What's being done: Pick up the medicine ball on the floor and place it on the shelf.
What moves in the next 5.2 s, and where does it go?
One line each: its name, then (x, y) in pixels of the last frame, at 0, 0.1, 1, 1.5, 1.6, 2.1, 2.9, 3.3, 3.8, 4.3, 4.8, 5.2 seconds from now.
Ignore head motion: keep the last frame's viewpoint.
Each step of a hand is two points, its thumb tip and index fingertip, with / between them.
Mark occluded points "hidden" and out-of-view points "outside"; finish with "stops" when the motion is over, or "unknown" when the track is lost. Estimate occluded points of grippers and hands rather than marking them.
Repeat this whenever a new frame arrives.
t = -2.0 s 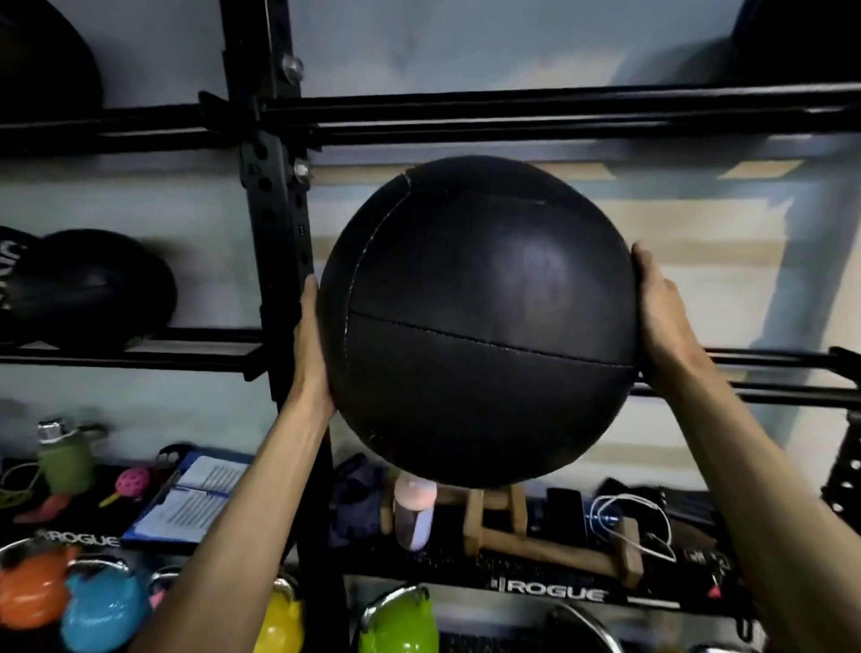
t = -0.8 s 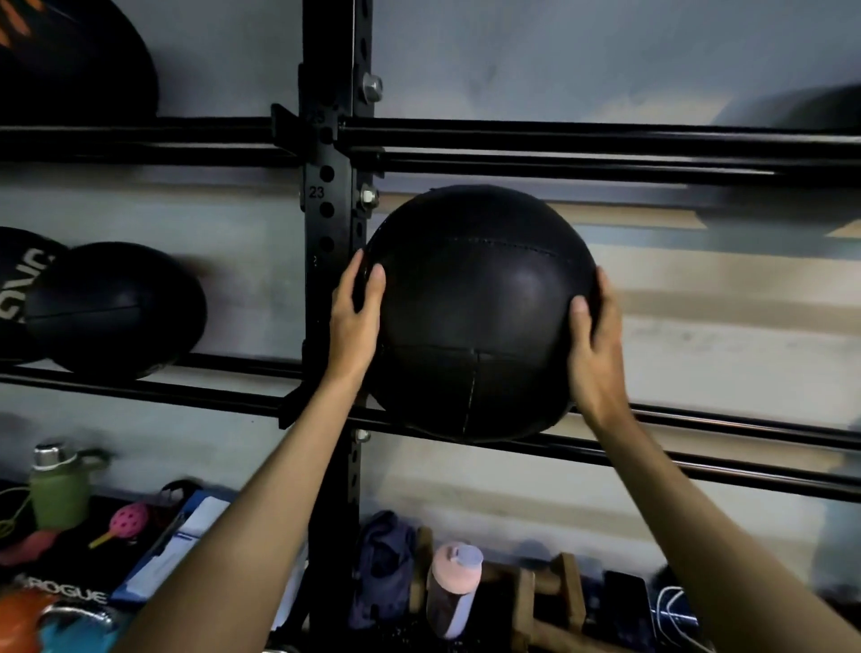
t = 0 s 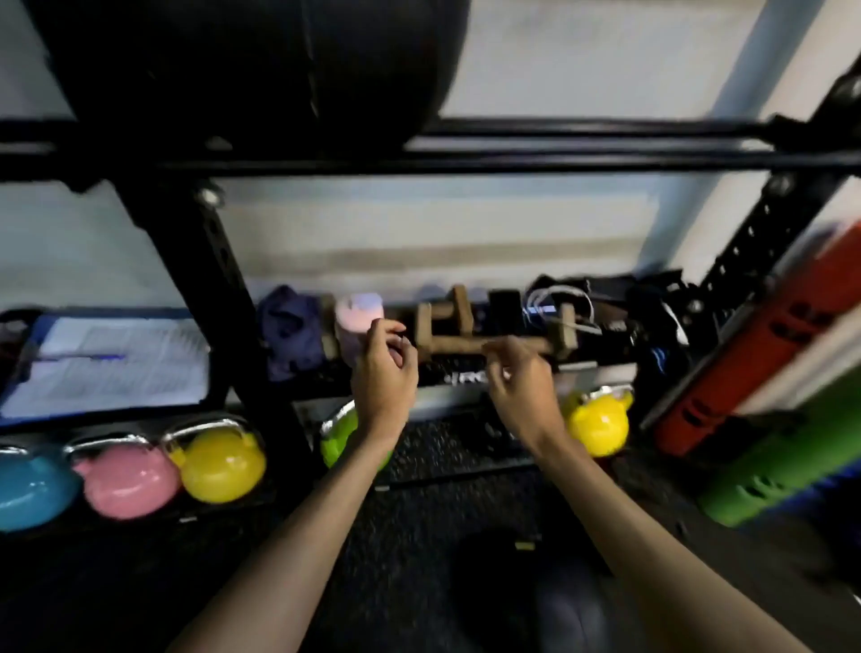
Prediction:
black 6 kg medicine ball with yellow tabs: (538, 595) (538, 595) (538, 595) (538, 595) (538, 595) (548, 611) (670, 592) (755, 506) (823, 368) outside outside outside
left hand: (409, 355)/(410, 344) (441, 410)/(442, 401) (564, 634)/(561, 644) (516, 583)/(501, 599) (510, 572)/(495, 588) (505, 570)/(497, 586) (601, 526)/(593, 543) (670, 445)/(655, 453) (724, 296)/(695, 303) outside outside outside
right hand: (498, 372)/(490, 369) (516, 440)/(511, 439) (654, 645)/outside (607, 582)/(610, 600) (603, 577)/(602, 599) (601, 587)/(588, 596) (758, 556)/(732, 566) outside/(826, 466) outside outside outside outside

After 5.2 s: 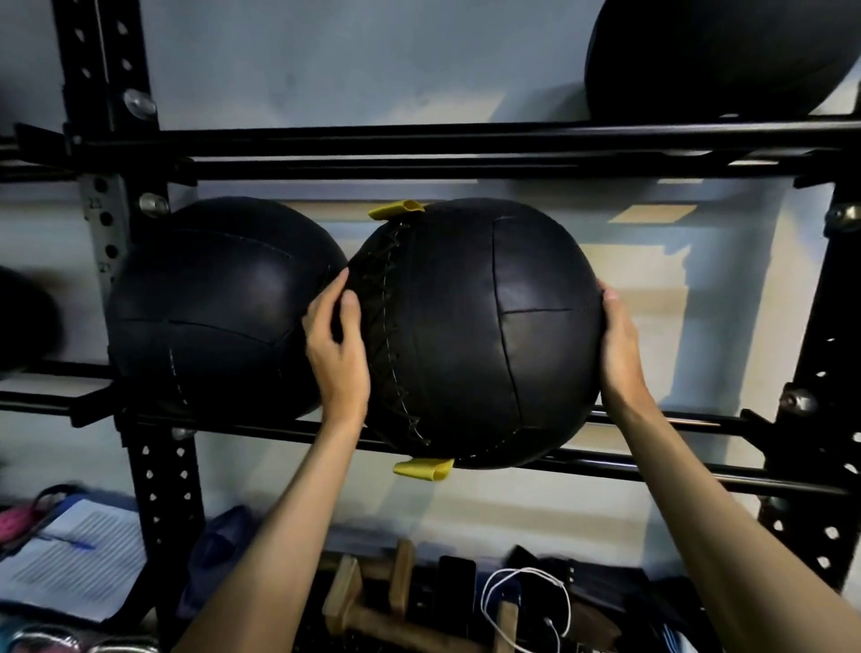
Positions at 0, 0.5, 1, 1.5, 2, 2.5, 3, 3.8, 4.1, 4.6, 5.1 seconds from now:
black 6 kg medicine ball with yellow tabs: (474, 333) (468, 358) stops
left hand: (347, 298)/(349, 278) (363, 364)/(353, 348) outside outside outside outside outside outside outside (823, 582)/(750, 544) (681, 318)/(659, 306)
right hand: (604, 289)/(573, 283) (597, 376)/(591, 360) outside outside outside outside outside outside outside outside outside

